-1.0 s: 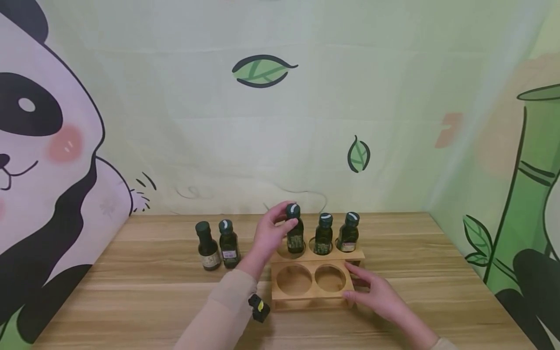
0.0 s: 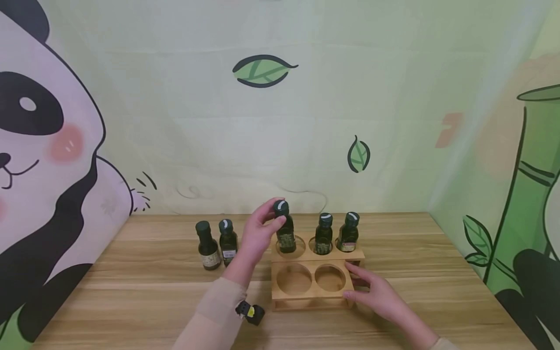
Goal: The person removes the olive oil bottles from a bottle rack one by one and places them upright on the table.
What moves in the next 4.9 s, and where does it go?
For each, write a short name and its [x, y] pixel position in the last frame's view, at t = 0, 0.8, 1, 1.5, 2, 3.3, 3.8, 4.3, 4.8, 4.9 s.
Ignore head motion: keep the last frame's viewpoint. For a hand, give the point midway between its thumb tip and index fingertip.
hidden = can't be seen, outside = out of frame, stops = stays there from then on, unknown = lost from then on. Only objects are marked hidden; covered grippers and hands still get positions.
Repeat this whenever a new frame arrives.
dark olive oil bottle with green label: [284, 228] [268, 235] [263, 236] [248, 240] [238, 249] [200, 261] [191, 260] [184, 255] [183, 249] [183, 247]
left hand: [282, 205] [266, 211] [262, 212] [246, 216] [238, 225] [201, 234] [193, 233] [188, 228] [186, 224] [186, 223]

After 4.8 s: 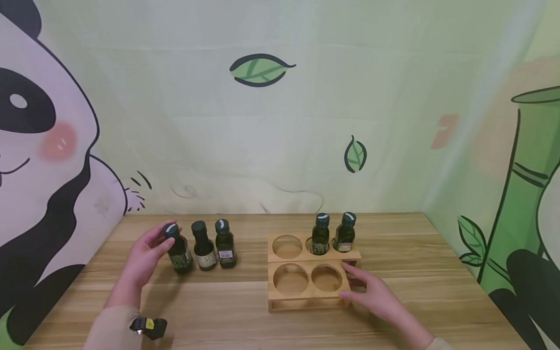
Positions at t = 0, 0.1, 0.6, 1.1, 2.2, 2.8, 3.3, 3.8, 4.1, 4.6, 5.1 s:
left hand: [182, 224] [182, 223] [184, 222] [184, 223] [167, 228] [167, 237] [177, 243] [196, 247] [212, 251] [232, 257] [249, 254]

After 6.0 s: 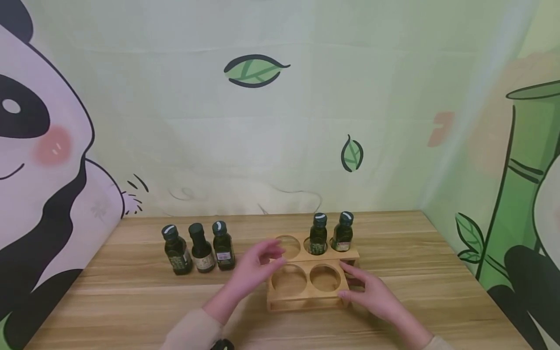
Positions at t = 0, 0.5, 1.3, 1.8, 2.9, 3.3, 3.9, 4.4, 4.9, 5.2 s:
left hand: [281, 244] [294, 235] [305, 220] [310, 215] [315, 216] [316, 215] [312, 214] [309, 207] [306, 204] [304, 206]

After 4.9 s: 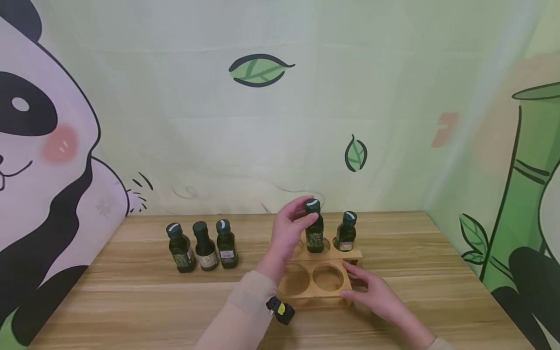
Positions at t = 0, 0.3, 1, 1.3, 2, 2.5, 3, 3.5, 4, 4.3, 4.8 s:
dark olive oil bottle with green label: [314, 227] [311, 232] [295, 239] [285, 240] [263, 247] [247, 255] [237, 261] [227, 266] [223, 269] stops
left hand: [309, 204] [307, 206] [291, 213] [282, 215] [262, 221] [247, 229] [237, 235] [229, 239] [225, 242] stops

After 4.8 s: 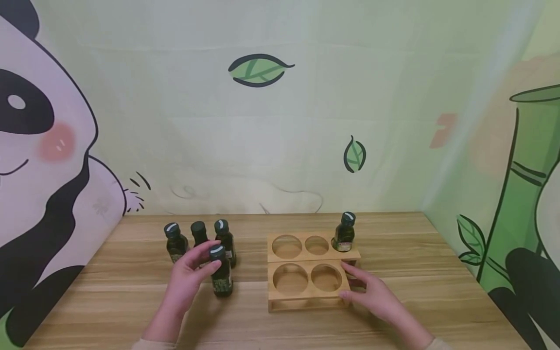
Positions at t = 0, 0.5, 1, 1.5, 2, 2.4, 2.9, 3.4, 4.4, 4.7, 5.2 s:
left hand: [222, 246] [220, 246] [219, 244] [213, 237] [214, 227] [230, 226] [257, 230] [280, 240] [317, 249] [324, 244] [331, 226]

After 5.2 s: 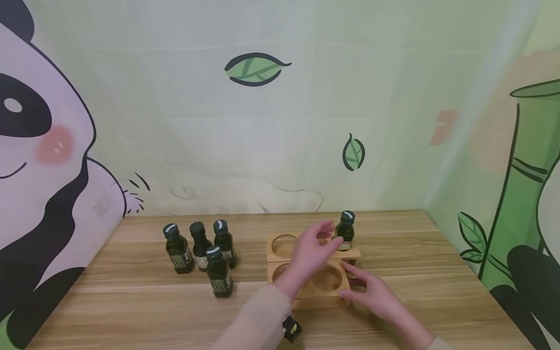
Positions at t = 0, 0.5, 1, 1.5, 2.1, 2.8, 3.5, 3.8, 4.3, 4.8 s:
dark olive oil bottle with beige label: [346, 231] [346, 231] [346, 231] [346, 231] [345, 233] [344, 233] [339, 229] [339, 228] [338, 230] [330, 238]
left hand: [330, 225] [332, 217] [335, 213] [340, 213] [341, 215] [339, 215] [331, 208] [329, 205] [329, 207] [321, 212]

